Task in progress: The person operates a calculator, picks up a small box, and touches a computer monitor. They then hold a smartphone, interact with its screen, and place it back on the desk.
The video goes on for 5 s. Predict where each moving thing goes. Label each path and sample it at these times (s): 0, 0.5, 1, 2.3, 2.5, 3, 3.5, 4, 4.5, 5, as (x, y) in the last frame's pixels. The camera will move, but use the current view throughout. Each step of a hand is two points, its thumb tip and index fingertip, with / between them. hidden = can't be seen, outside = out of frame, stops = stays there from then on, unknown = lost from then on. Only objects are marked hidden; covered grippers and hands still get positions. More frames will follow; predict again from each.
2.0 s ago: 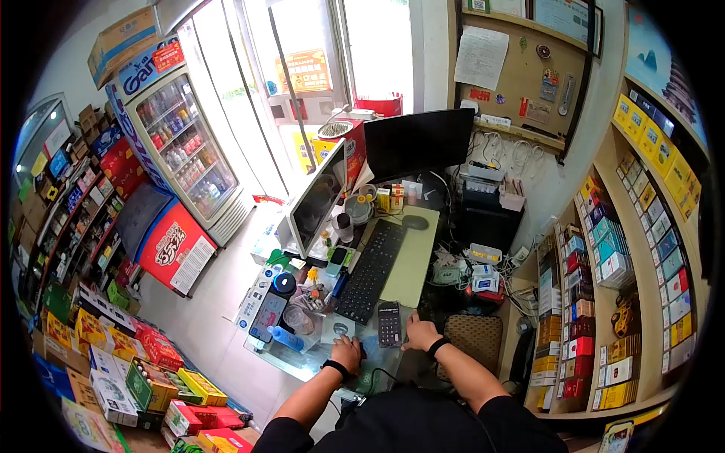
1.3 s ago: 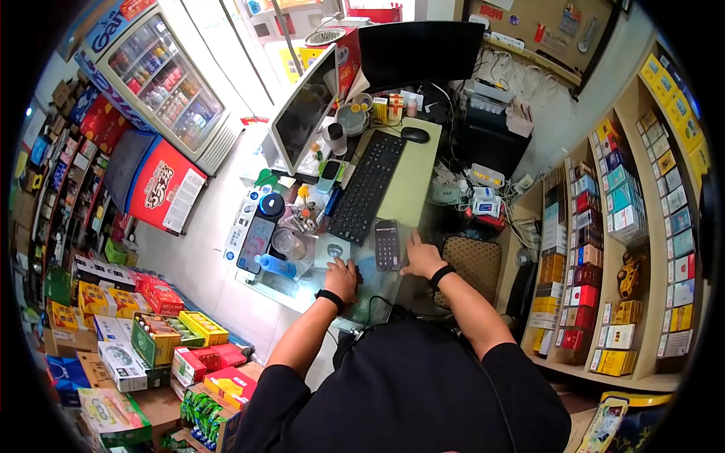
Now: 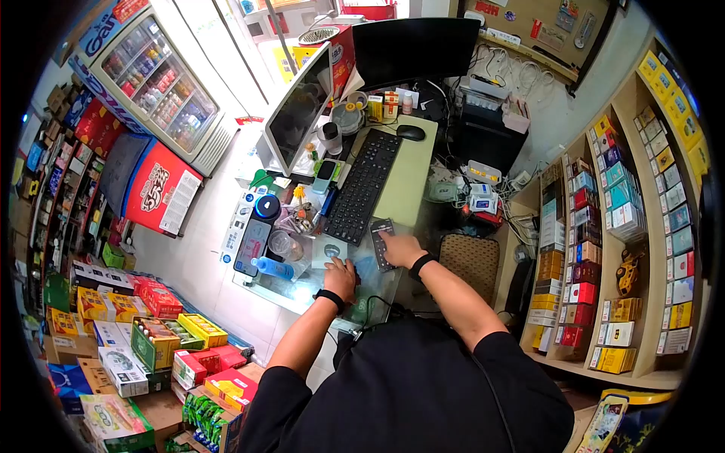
small brown leather pouch: (356, 275) (356, 275) (356, 275) (345, 284) (340, 280) (341, 280) (350, 288) (337, 291) (350, 301) (332, 293)
left hand: (353, 303)/(344, 260) (352, 303)/(344, 260) (353, 302)/(344, 260) (341, 309)/(345, 285) (337, 288)/(334, 278) (340, 308)/(335, 282) (348, 300)/(341, 289) (334, 294)/(329, 287) (344, 308)/(342, 294) (332, 295)/(330, 282)
right hand: (389, 251)/(381, 232) (397, 250)/(388, 230) (400, 251)/(392, 229) (389, 292)/(381, 286) stops

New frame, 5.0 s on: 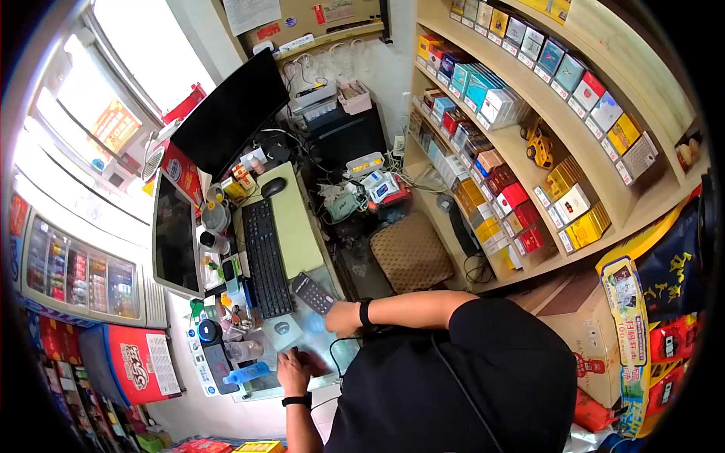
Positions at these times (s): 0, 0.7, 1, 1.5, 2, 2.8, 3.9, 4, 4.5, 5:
small brown leather pouch: (305, 360) (301, 342) (298, 346) (297, 345) (291, 349) (298, 349) (307, 353) (307, 352) (301, 352) (300, 352)

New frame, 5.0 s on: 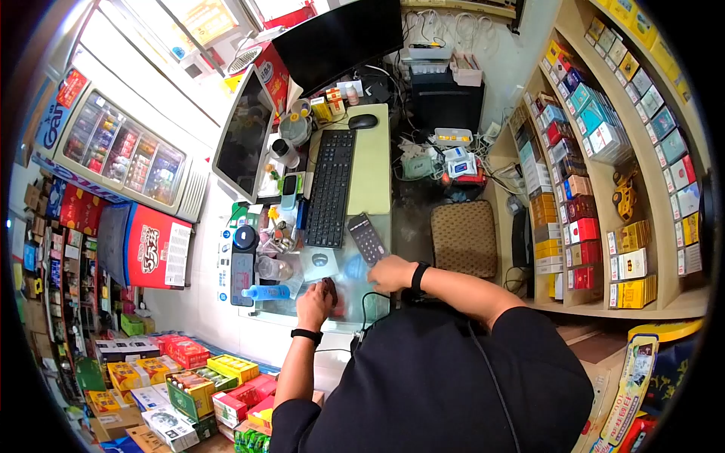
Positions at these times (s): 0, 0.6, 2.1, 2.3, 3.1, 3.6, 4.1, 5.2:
small brown leather pouch: (330, 290) (331, 289) (362, 292) stops
left hand: (331, 294)/(323, 289) (333, 296)/(327, 289) (332, 296)/(312, 306) (305, 360)/(282, 355) outside outside (336, 277)/(327, 272) (365, 291)/(359, 287)

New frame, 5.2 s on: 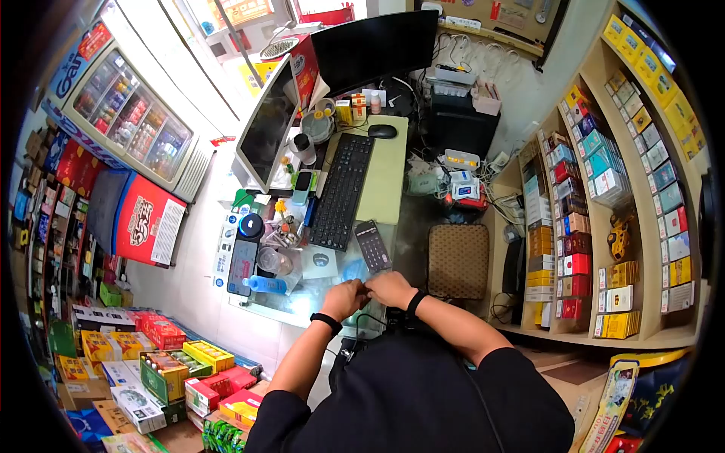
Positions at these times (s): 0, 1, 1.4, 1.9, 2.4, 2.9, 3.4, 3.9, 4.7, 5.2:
small brown leather pouch: (366, 294) (360, 311) (356, 304) (355, 299) stops
left hand: (365, 296)/(359, 291) (357, 314)/(356, 306) (350, 305)/(349, 298) (352, 300)/(347, 290) stops
right hand: (370, 294)/(373, 290) (363, 314)/(371, 314) (358, 308)/(366, 308) stops

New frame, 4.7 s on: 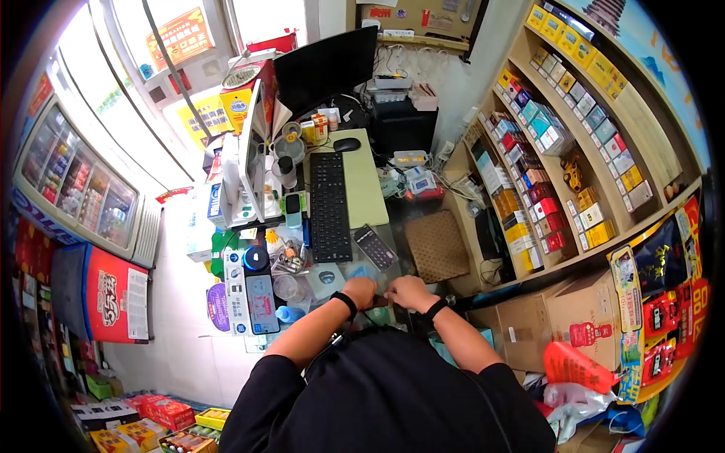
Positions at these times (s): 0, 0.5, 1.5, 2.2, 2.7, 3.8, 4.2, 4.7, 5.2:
right hand: (386, 297)/(394, 297) (379, 304)/(387, 302) (382, 306)/(384, 304) (382, 306)/(383, 303) (379, 303)/(386, 302) (381, 305)/(385, 305) (380, 303)/(384, 300) (400, 288)/(411, 290) (489, 173)/(492, 172)

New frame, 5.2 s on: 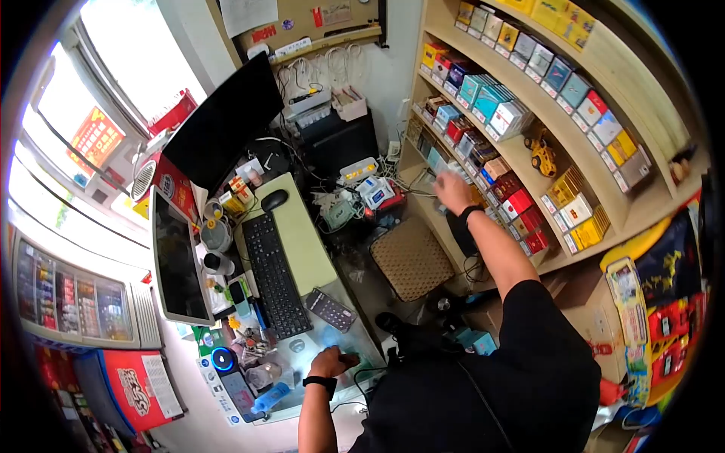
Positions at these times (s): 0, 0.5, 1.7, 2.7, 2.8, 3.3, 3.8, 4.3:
small silver-white box: hidden hidden (374, 195) (328, 324) (333, 323) (259, 451) (259, 427) (260, 433)
left hand: (356, 363)/(338, 358) (350, 360)/(338, 357) (233, 302)/(213, 295) (326, 344)/(315, 320) (331, 344)/(318, 321) (269, 421)/(241, 434) (254, 438)/(260, 430) (257, 442)/(262, 434)
right hand: (436, 184)/(441, 181) (468, 139)/(472, 134) (381, 199)/(384, 189) (331, 308)/(314, 311) (330, 312)/(316, 317) (337, 294)/(326, 297) (334, 281)/(328, 286) (337, 277)/(333, 284)

